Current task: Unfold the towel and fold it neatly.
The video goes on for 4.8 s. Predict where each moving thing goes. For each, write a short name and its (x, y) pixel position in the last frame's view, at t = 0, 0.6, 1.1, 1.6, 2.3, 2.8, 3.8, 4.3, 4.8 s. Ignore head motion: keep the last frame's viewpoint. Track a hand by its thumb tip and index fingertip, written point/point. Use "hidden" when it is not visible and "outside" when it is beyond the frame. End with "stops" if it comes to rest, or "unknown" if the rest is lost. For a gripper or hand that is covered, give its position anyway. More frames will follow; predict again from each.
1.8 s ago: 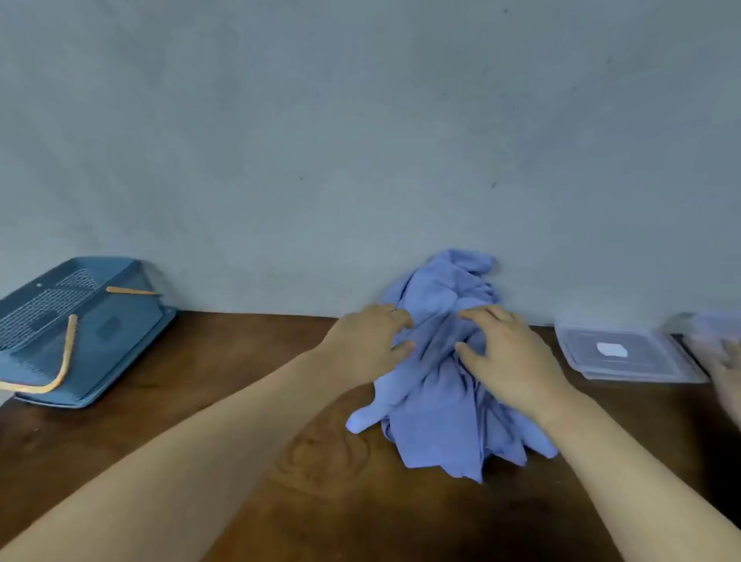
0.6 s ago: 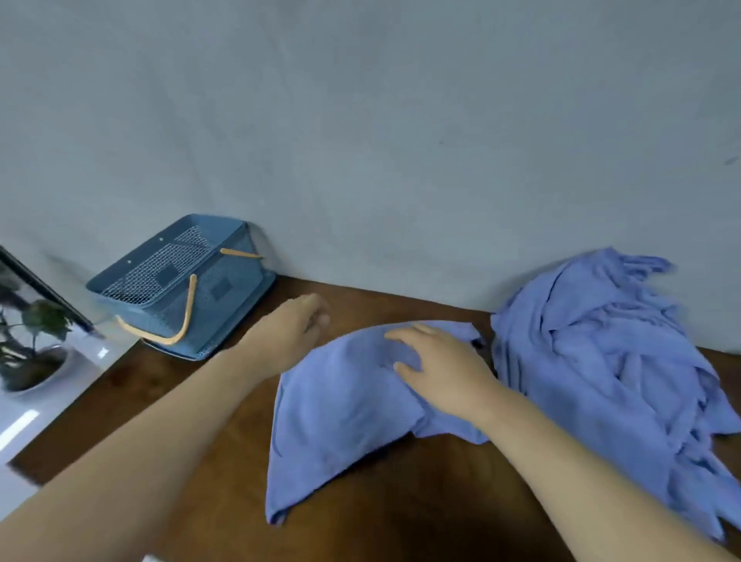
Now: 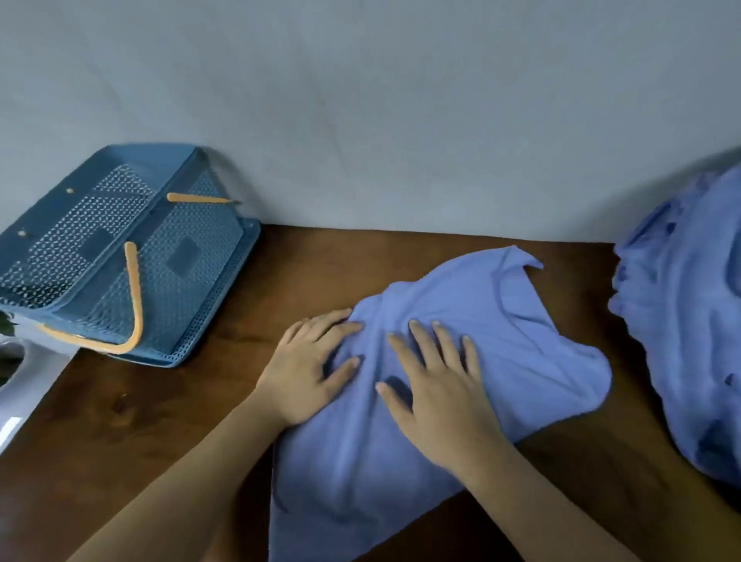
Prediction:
blue towel: (405, 400) (386, 427) (392, 442) (391, 444) (401, 435) (424, 386) (422, 364) (409, 383) (395, 436)
left hand: (356, 358)/(359, 325) (344, 362)/(350, 338) (298, 337)/(308, 365) (329, 347)/(317, 321) (316, 304)/(300, 308) (356, 265)/(383, 257) (355, 230)/(346, 212) (330, 249)/(331, 249) (283, 369)/(287, 373)
right hand: (384, 383)/(396, 337) (440, 369)/(463, 339) (388, 380)/(397, 330) (408, 365)/(421, 324) (401, 385)/(421, 327) (481, 265)/(490, 261) (504, 266)/(502, 236) (514, 261)/(514, 249) (503, 383)/(492, 380)

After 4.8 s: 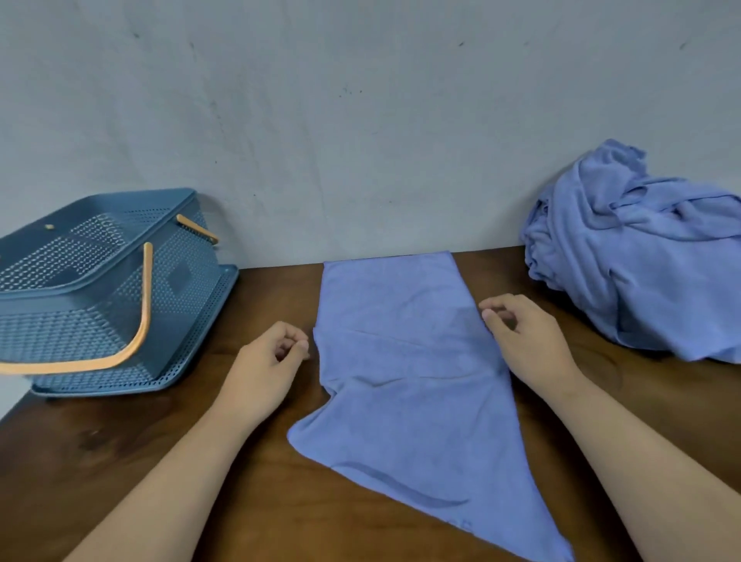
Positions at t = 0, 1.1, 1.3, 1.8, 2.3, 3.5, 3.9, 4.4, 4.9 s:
blue towel: (417, 382) (403, 388) (403, 391) (404, 389) (405, 385) (410, 416) (410, 446) (409, 400) (395, 365)
left hand: (303, 347)/(307, 350) (308, 424)/(301, 414) (279, 482)/(311, 473) (303, 459)/(301, 475) (296, 477)/(337, 440) (325, 502)/(336, 466) (315, 480)/(324, 474) (283, 356)/(293, 353) (315, 298)/(316, 290)
right hand: (486, 315)/(479, 313) (501, 434)/(496, 426) (506, 472)/(493, 474) (520, 435)/(515, 437) (549, 472)/(509, 459) (515, 498)/(498, 429) (529, 459)/(512, 449) (527, 356)/(503, 348) (456, 296)/(438, 278)

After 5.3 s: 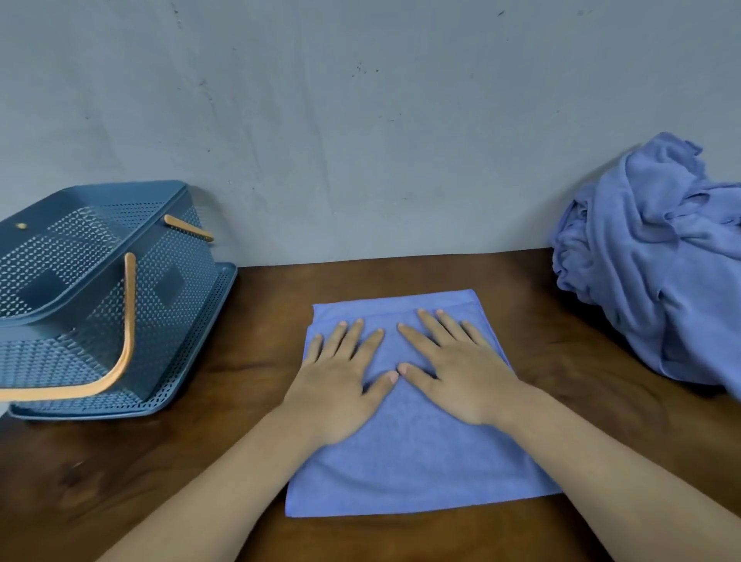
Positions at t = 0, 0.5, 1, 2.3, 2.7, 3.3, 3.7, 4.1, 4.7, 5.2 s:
blue towel: (405, 411) (413, 450) (415, 446) (417, 451) (414, 436) (412, 428) (411, 423) (414, 426) (412, 415) (404, 395)
left hand: (392, 370)/(378, 324) (363, 361)/(349, 319) (300, 349)/(311, 349) (305, 349)/(295, 345) (316, 342)/(324, 342) (317, 338)/(326, 331) (319, 333)/(325, 317) (339, 325)/(350, 303) (384, 367)/(359, 314) (376, 346)/(346, 305)
right hand: (403, 362)/(403, 318) (444, 354)/(446, 314) (487, 334)/(483, 337) (497, 338)/(489, 339) (491, 339)/(471, 328) (492, 322)/(471, 305) (480, 329)/(465, 316) (473, 318)/(456, 300) (437, 358)/(437, 311) (428, 340)/(426, 299)

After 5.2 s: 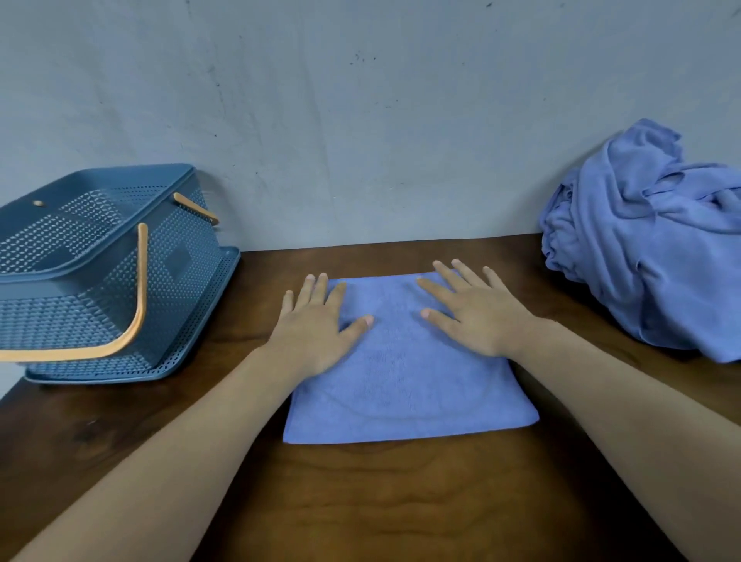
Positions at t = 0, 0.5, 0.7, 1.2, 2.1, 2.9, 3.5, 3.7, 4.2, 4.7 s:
blue towel: (399, 362) (396, 367) (397, 367) (402, 366) (402, 360) (404, 361) (406, 362) (405, 348) (399, 304) (395, 326)
left hand: (373, 316)/(345, 281) (397, 419)/(373, 342) (393, 404)/(369, 340) (376, 337)/(357, 296) (420, 445)/(400, 439) (352, 443)/(357, 431) (293, 441)/(309, 423) (285, 391)/(293, 376) (308, 262)/(307, 259) (320, 306)/(314, 283)
right hand: (422, 310)/(421, 275) (448, 413)/(448, 345) (449, 412)/(450, 344) (424, 371)/(427, 318) (439, 450)/(430, 429) (503, 427)/(481, 418) (537, 412)/(520, 405) (530, 364)/(510, 353) (471, 256)/(464, 249) (458, 306)/(460, 278)

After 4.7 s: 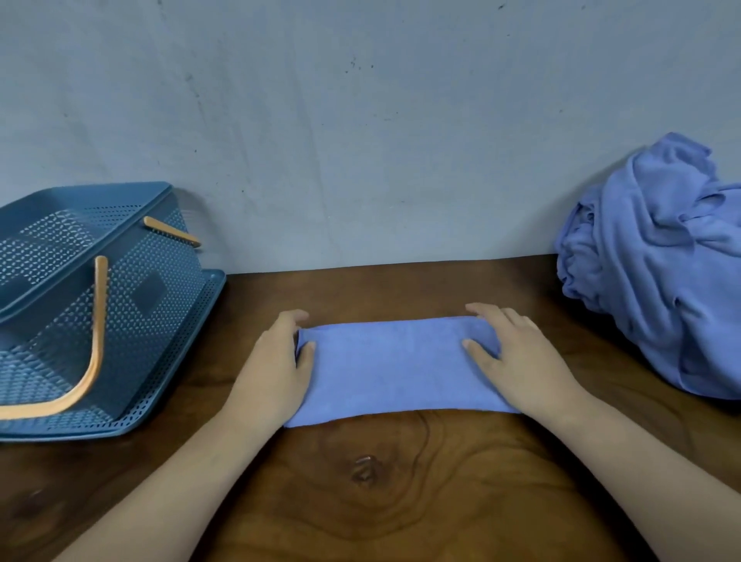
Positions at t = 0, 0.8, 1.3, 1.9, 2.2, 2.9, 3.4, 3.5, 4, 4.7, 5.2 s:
blue towel: (396, 367) (401, 403) (397, 406) (395, 410) (401, 411) (410, 402) (417, 405) (418, 407) (399, 413) (312, 431) (305, 421)
left hand: (311, 343)/(304, 316) (295, 360)/(308, 358) (394, 399)/(387, 361) (365, 440)/(341, 351) (374, 436)/(347, 348) (439, 427)/(423, 350) (440, 430)/(422, 351) (443, 432)/(425, 351) (323, 385)/(332, 363) (311, 402)/(298, 350) (280, 376)/(287, 344)
right hand: (468, 343)/(469, 310) (495, 345)/(477, 328) (410, 403)/(407, 364) (449, 418)/(452, 344) (451, 409)/(454, 345) (458, 366)/(454, 338) (492, 388)/(478, 361) (487, 386)/(478, 349) (486, 374)/(470, 319) (354, 378)/(334, 320) (323, 398)/(311, 333)

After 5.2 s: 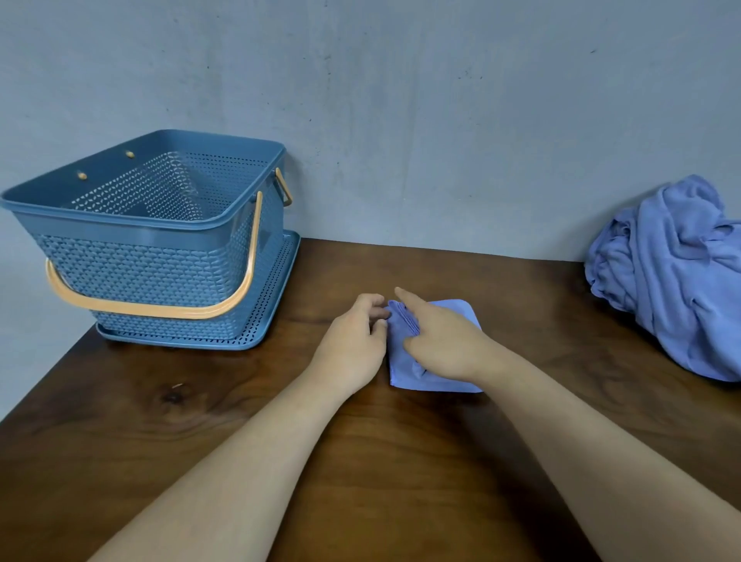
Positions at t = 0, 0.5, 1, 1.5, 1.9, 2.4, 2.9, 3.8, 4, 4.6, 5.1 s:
blue towel: (431, 345) (445, 347) (440, 344) (447, 344) (433, 336) (356, 270) (332, 248) (356, 250) stops
blue towel: hidden hidden hidden hidden hidden hidden hidden hidden hidden (725, 306) (651, 259)
left hand: (379, 319)/(382, 296) (424, 337)/(415, 304) (386, 323)/(407, 305) (443, 351)/(420, 306) (373, 314)/(371, 284) (308, 329)/(313, 292) (310, 334)/(314, 292) (481, 335)/(489, 307) (543, 325)/(545, 303) (537, 331)/(544, 318) (488, 270)/(488, 255)
right hand: (419, 341)/(403, 289) (463, 331)/(450, 312) (437, 368)/(431, 314) (452, 369)/(449, 312) (441, 379)/(426, 333) (353, 302)/(353, 270) (326, 275)/(329, 249) (573, 330)/(566, 304) (647, 296)/(645, 277) (713, 244)/(706, 256) (611, 145)/(606, 163)

